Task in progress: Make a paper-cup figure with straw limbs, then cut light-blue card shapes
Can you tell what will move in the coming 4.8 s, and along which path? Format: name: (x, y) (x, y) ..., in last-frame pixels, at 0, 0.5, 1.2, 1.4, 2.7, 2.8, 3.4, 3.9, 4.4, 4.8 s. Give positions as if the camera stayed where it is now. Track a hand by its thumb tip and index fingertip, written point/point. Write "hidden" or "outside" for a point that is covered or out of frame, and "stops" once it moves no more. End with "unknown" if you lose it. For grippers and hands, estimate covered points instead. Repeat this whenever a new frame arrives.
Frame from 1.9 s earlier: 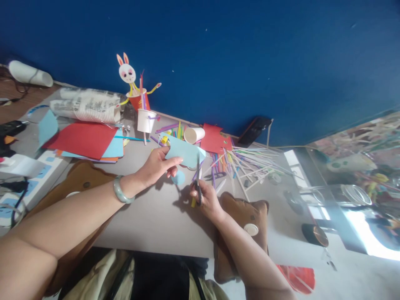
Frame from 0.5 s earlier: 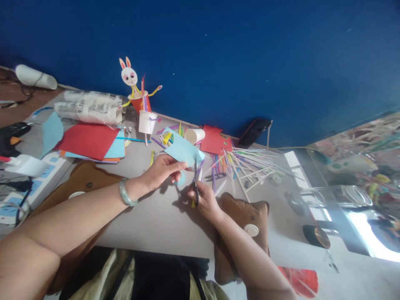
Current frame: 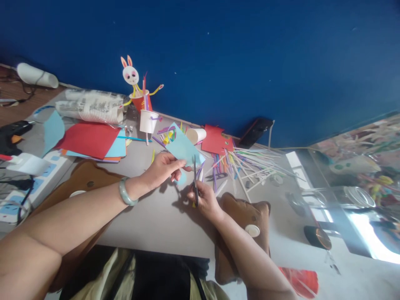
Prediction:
light-blue card piece: (184, 149) (186, 150) (187, 150) (188, 150) (194, 150) (195, 151) (195, 152) (196, 154) stops

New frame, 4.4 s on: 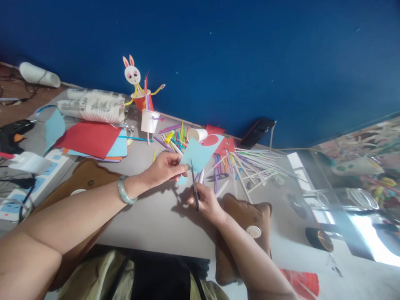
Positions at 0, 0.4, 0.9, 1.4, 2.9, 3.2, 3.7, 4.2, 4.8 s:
light-blue card piece: (199, 155) (199, 155) (199, 156) (200, 157) (203, 166) (202, 169) (201, 170) (201, 171) (197, 172)

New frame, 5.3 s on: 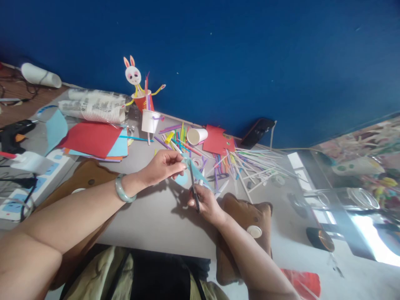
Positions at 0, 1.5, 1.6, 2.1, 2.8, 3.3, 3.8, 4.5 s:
dark-handled scissors: (194, 187) (195, 188) (195, 188) (194, 190) (193, 190) (192, 190) (192, 190) (204, 181)
light-blue card piece: (197, 172) (194, 168) (193, 168) (189, 170) (187, 172) (187, 172) (187, 173) (193, 159)
left hand: (186, 166)/(181, 170) (187, 166)/(180, 171) (186, 165)/(180, 171) (181, 168)/(175, 169) (181, 172)/(173, 173) (182, 172)/(176, 175) (181, 171)/(178, 175) (177, 164)/(173, 171)
right hand: (185, 200)/(194, 200) (188, 200)/(193, 203) (187, 202)/(193, 203) (186, 203)/(195, 202) (186, 203)/(195, 203) (185, 204)/(195, 204) (186, 203)/(195, 204) (195, 184)/(200, 192)

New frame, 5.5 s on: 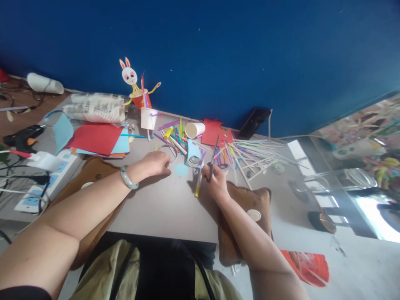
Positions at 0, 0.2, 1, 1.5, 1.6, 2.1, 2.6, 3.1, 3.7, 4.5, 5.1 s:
dark-handled scissors: (212, 163) (213, 163) (205, 165) (218, 164) (220, 166) (207, 172) (211, 166) (200, 170) stops
light-blue card piece: (194, 152) (194, 152) (195, 149) (197, 161) (200, 161) (194, 167) (185, 147) (179, 140) (186, 152) stops
left hand: (168, 171)/(162, 171) (169, 162)/(162, 167) (188, 167)/(193, 158) (190, 161)/(184, 155) (191, 168)/(190, 156) (192, 176)/(193, 175) (186, 152)/(185, 153) (180, 145)/(176, 151) (185, 156)/(180, 163) stops
right hand: (203, 165)/(206, 176) (204, 163)/(206, 176) (201, 169)/(202, 181) (204, 169)/(206, 177) (203, 170)/(208, 176) (193, 181)/(204, 183) (204, 173)/(202, 177) (195, 177)/(197, 182) stops

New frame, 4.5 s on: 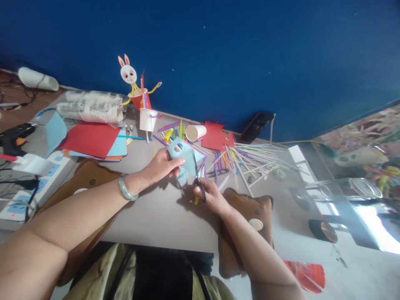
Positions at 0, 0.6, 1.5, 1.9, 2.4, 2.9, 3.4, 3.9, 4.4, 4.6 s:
left hand: (185, 160)/(178, 170) (186, 162)/(179, 172) (186, 162)/(182, 167) (186, 160)/(182, 168) (184, 158)/(181, 162) (186, 162)/(180, 168) (186, 163)/(180, 169) (186, 162)/(180, 166) (185, 160)/(183, 163) (185, 160)/(182, 163)

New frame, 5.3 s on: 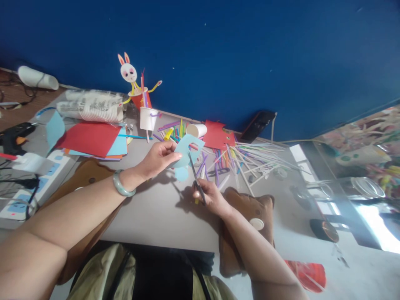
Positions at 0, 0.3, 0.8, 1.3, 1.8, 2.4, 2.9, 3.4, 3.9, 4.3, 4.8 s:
left hand: (183, 154)/(176, 158) (182, 154)/(177, 156) (182, 151)/(176, 155) (176, 142)/(170, 134) (194, 165)/(190, 162) (188, 157)/(186, 166) (189, 159)/(185, 169) (188, 159)/(185, 166) (188, 158)/(184, 164) (186, 158)/(183, 163) (185, 156)/(181, 163)

